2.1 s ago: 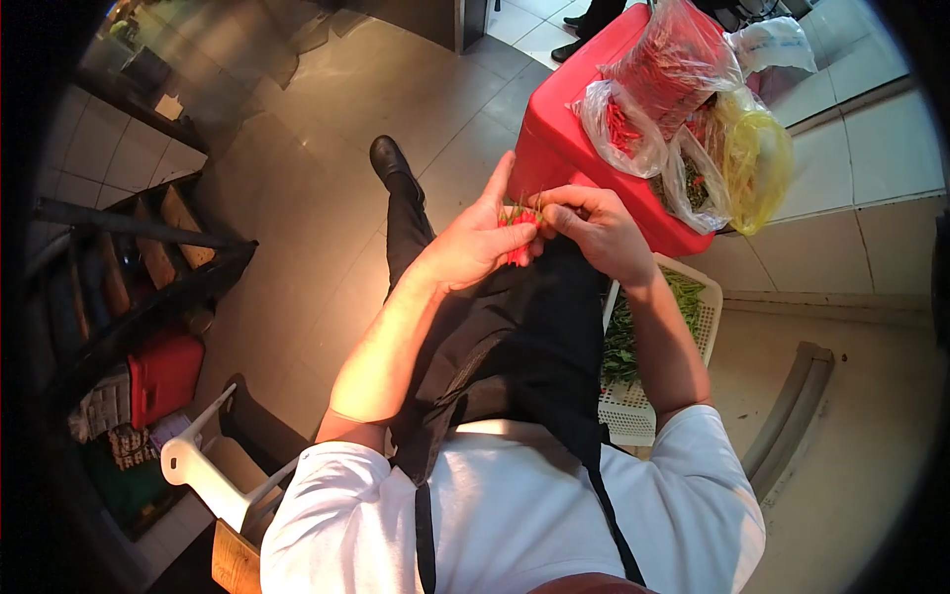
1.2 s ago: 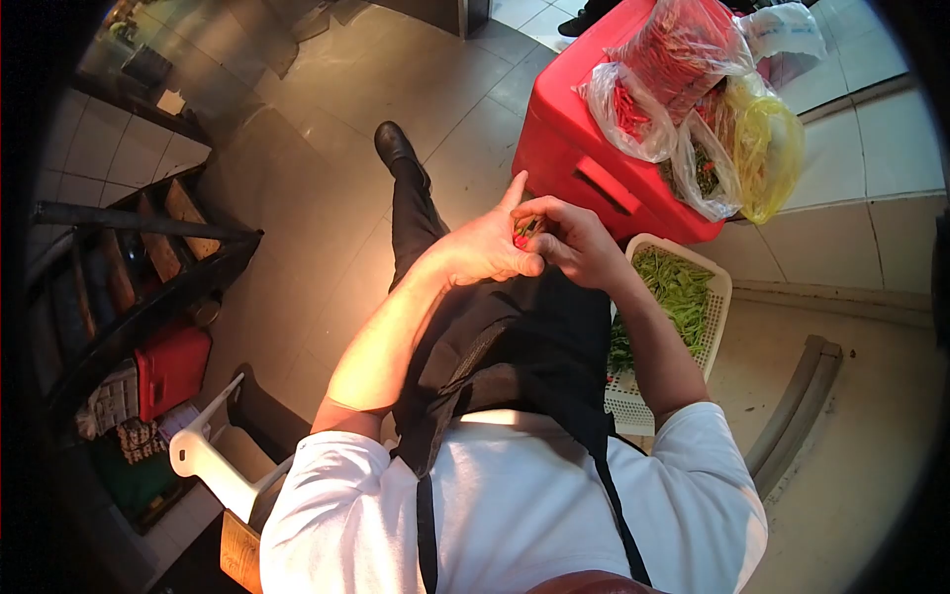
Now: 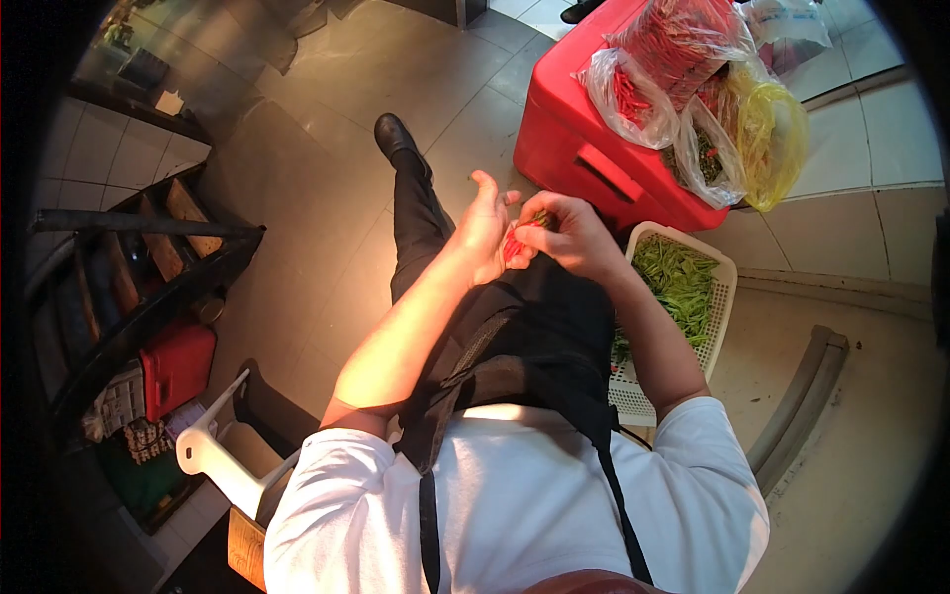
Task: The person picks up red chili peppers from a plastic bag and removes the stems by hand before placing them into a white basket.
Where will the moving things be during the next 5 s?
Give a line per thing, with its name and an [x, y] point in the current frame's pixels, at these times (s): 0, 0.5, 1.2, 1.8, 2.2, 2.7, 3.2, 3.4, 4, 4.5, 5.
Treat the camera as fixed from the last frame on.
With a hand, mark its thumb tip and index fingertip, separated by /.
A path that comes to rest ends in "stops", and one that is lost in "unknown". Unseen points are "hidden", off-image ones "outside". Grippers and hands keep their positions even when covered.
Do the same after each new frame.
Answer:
bunch of red chili peppers: [518, 239] [532, 229] [478, 213] [481, 202] [483, 189] [484, 176] [478, 181] [478, 179] stops
left hand: [478, 171]/[528, 197] [532, 244]/[548, 247] [489, 218]/[502, 239] [485, 203]/[504, 221] [495, 196]/[508, 213] [491, 181]/[505, 192] [489, 184]/[506, 190] [483, 181]/[503, 189] [471, 173]/[492, 181] [480, 177]/[497, 181] [480, 173]/[499, 182]
right hand: [521, 233]/[521, 227] [537, 237]/[536, 227] [493, 205]/[490, 202] [519, 189]/[500, 151] [510, 183]/[505, 159] [513, 172]/[520, 147] [503, 169]/[505, 162] [509, 156]/[514, 146] [505, 170]/[500, 156] [498, 175]/[502, 170] [496, 179]/[493, 172]

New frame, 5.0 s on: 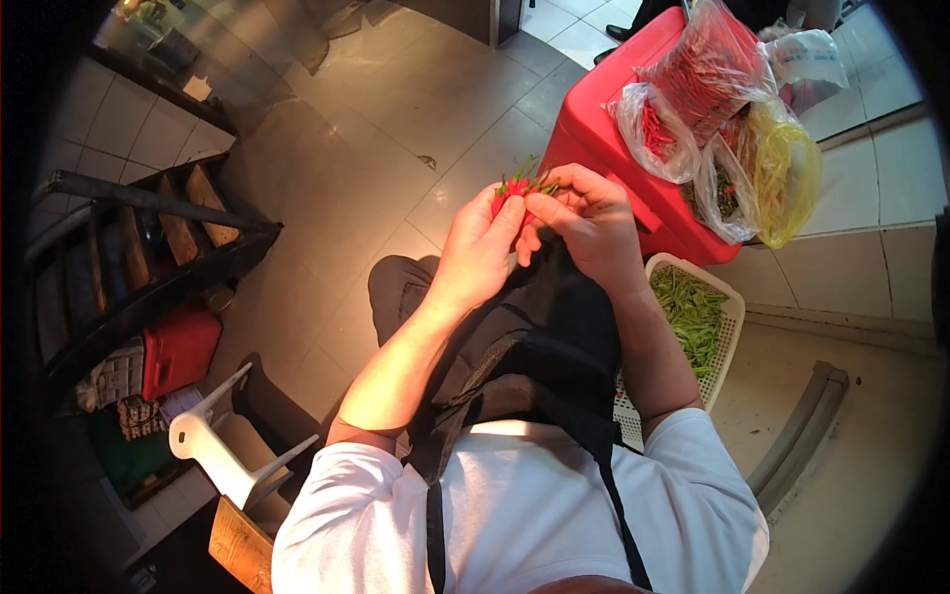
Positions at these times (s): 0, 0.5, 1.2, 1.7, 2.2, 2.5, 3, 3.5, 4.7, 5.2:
bunch of red chili peppers: [514, 196] [512, 191] [509, 194] [526, 198] [540, 202] [555, 211] [544, 218] [541, 209] [553, 217] [536, 209]
left hand: [520, 195]/[535, 205] [516, 187]/[526, 196] [516, 198]/[521, 203] [527, 199]/[535, 211] [544, 197]/[555, 211] [557, 210]/[564, 221] [544, 215]/[550, 228] [543, 208]/[548, 215] [559, 216]/[560, 231] [542, 211]/[540, 217]
right hand: [536, 203]/[533, 196] [544, 203]/[555, 170] [551, 199]/[545, 185] [573, 195]/[560, 195] [740, 185]/[749, 173] [596, 209]/[590, 205] [580, 203]/[576, 205] [665, 182]/[660, 196] [576, 219]/[572, 215] [611, 196]/[615, 194]

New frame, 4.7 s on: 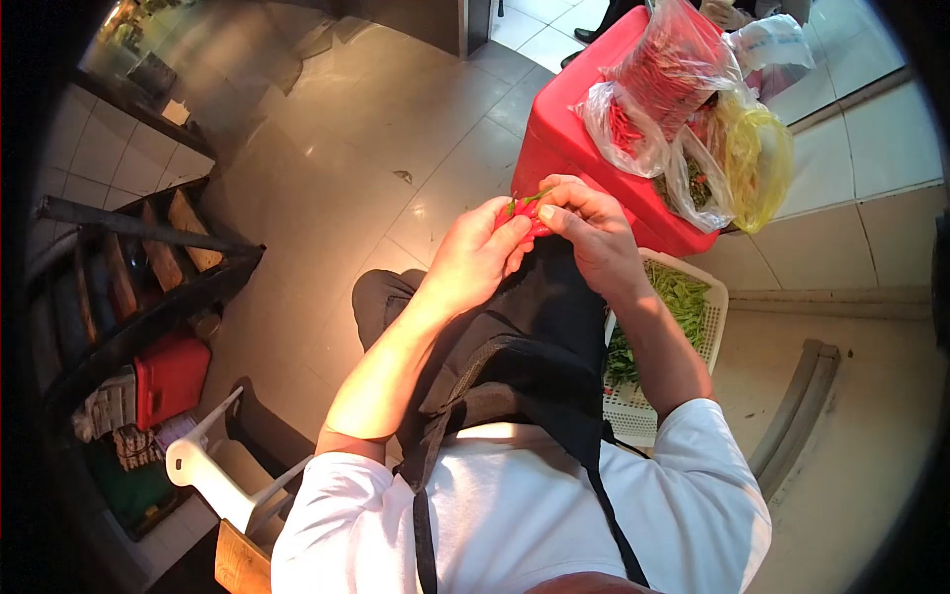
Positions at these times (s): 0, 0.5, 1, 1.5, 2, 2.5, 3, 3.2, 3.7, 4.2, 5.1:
bunch of red chili peppers: [522, 217] [507, 211] [526, 218] [530, 235] [519, 232] [538, 249] [538, 259] [536, 265] [537, 263] [547, 251] [525, 255]
left hand: [528, 215]/[530, 230] [512, 212]/[511, 219] [528, 215]/[541, 226] [532, 231]/[540, 244] [525, 228]/[533, 242] [537, 243]/[540, 258] [542, 251]/[535, 271] [542, 255]/[536, 275] [536, 259]/[539, 271] [556, 245]/[554, 266] [534, 255]/[528, 274]
right hand: [545, 217]/[541, 213] [578, 192]/[582, 189] [670, 166]/[676, 153] [556, 221]/[556, 222] [550, 210]/[548, 210] [543, 219]/[538, 223] [549, 232]/[549, 225] [543, 233]/[548, 230] [621, 186]/[617, 195] [718, 182]/[716, 176] [546, 245]/[547, 239]

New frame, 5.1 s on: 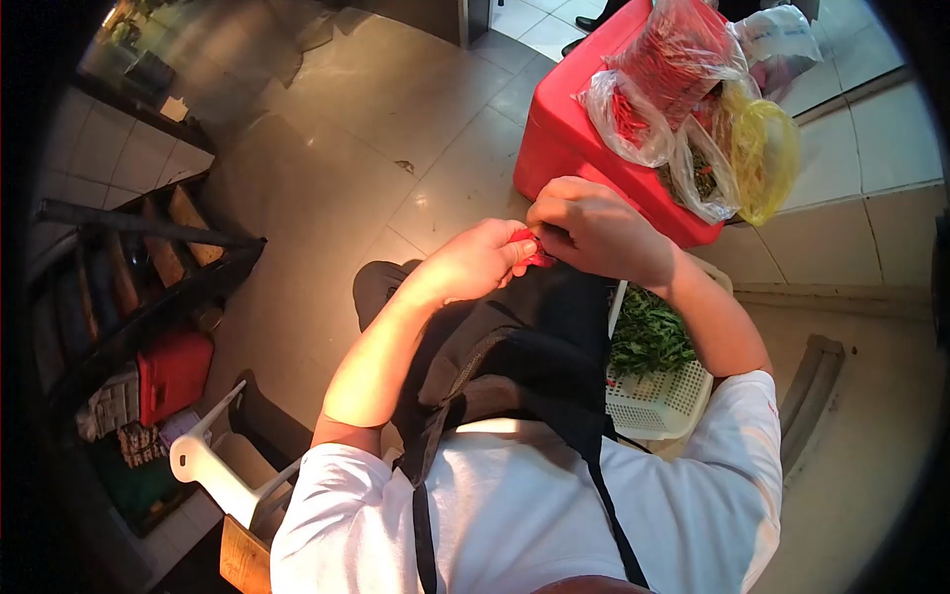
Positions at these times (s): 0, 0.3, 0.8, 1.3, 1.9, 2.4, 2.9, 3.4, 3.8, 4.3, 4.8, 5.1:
bunch of red chili peppers: [527, 247] [527, 239] [545, 239] [615, 149] [638, 108] hidden hidden hidden hidden hidden hidden hidden
left hand: [536, 247]/[530, 266] [537, 238]/[532, 258] [548, 237]/[546, 251] [620, 145]/[628, 156] [639, 81]/[649, 99] [598, 50]/[599, 55] [501, 183]/[516, 187] [480, 196]/[496, 201] [459, 214]/[473, 218] [464, 221]/[477, 226] [459, 224]/[474, 229] [452, 227]/[468, 230]
right hand: [548, 236]/[550, 230] [540, 220]/[545, 218] [593, 182]/[585, 196] [719, 181]/[734, 169] [720, 210]/[728, 204] [736, 213]/[737, 210] [736, 144]/[732, 140] [749, 144]/[746, 138] [713, 136]/[718, 119] [730, 132]/[732, 120] [753, 139]/[768, 138] [767, 136]/[777, 135]

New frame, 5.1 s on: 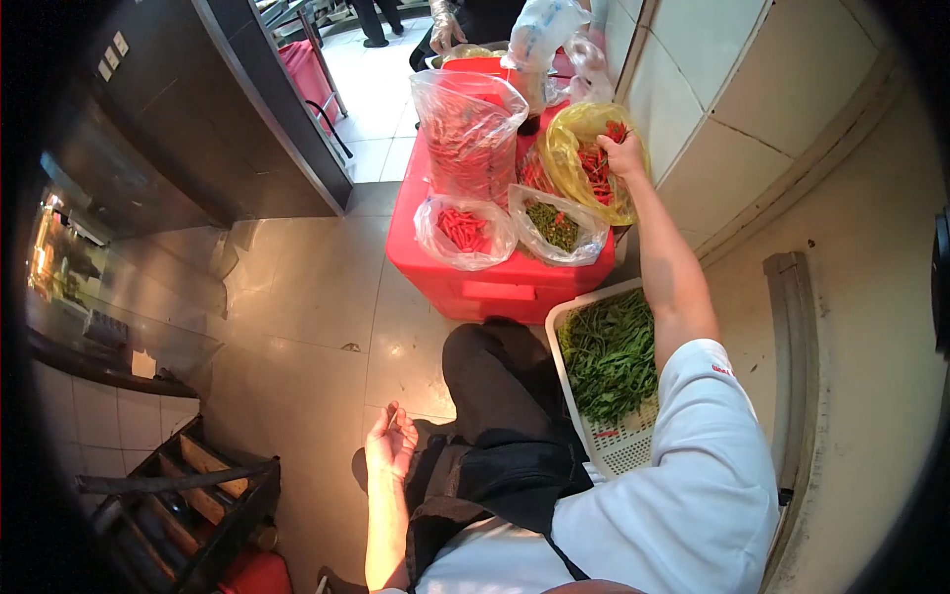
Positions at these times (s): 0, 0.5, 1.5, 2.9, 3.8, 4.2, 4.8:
bunch of red chili peppers: [613, 135] [626, 130] [354, 400] [379, 403] [383, 406] [363, 402] [368, 415]
left hand: [380, 410]/[394, 405] [385, 408]/[400, 404] [331, 396]/[344, 363] [352, 399]/[365, 375] [365, 394]/[378, 374] [342, 397]/[350, 374] [356, 401]/[366, 382]
right hand: [594, 135]/[604, 124] [620, 114]/[620, 111] [353, 426]/[352, 373] [363, 416]/[355, 378] [389, 394]/[381, 377] [377, 408]/[370, 389] [374, 401]/[365, 392]

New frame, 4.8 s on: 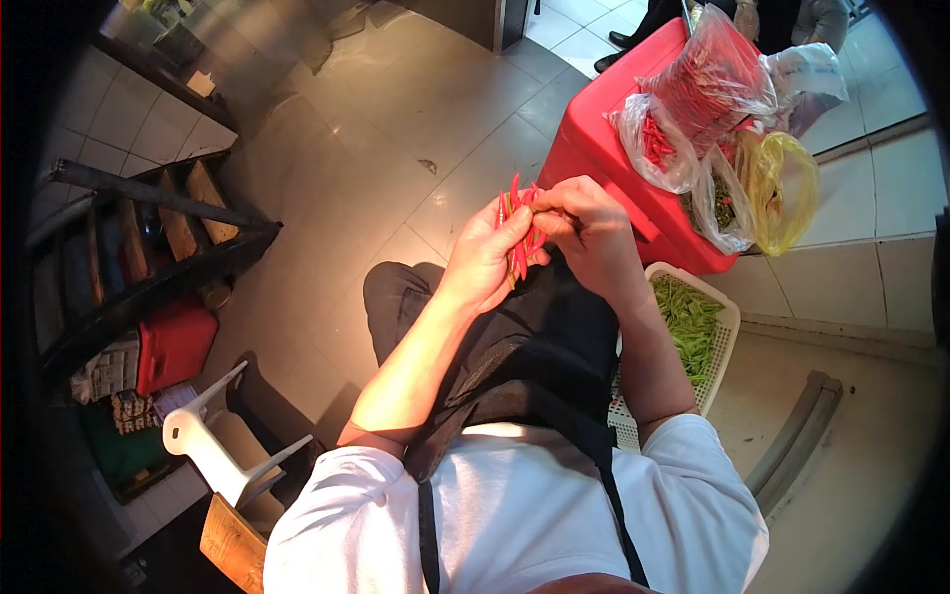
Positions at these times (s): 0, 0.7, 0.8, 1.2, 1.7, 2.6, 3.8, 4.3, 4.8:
left hand: [523, 204]/[540, 193] [548, 232]/[547, 217] [554, 238]/[552, 221] [555, 246]/[554, 232] [534, 222]/[547, 219] [535, 224]/[546, 217] [521, 208]/[533, 198] [535, 215]/[536, 198] [554, 222]/[550, 205]
right hand: [543, 218]/[541, 202] [565, 218]/[566, 204] [556, 227]/[558, 211] [563, 225]/[562, 216] [579, 210]/[580, 202] [653, 193]/[649, 194] [576, 226]/[577, 220] [562, 233]/[573, 222] [567, 220]/[564, 218]

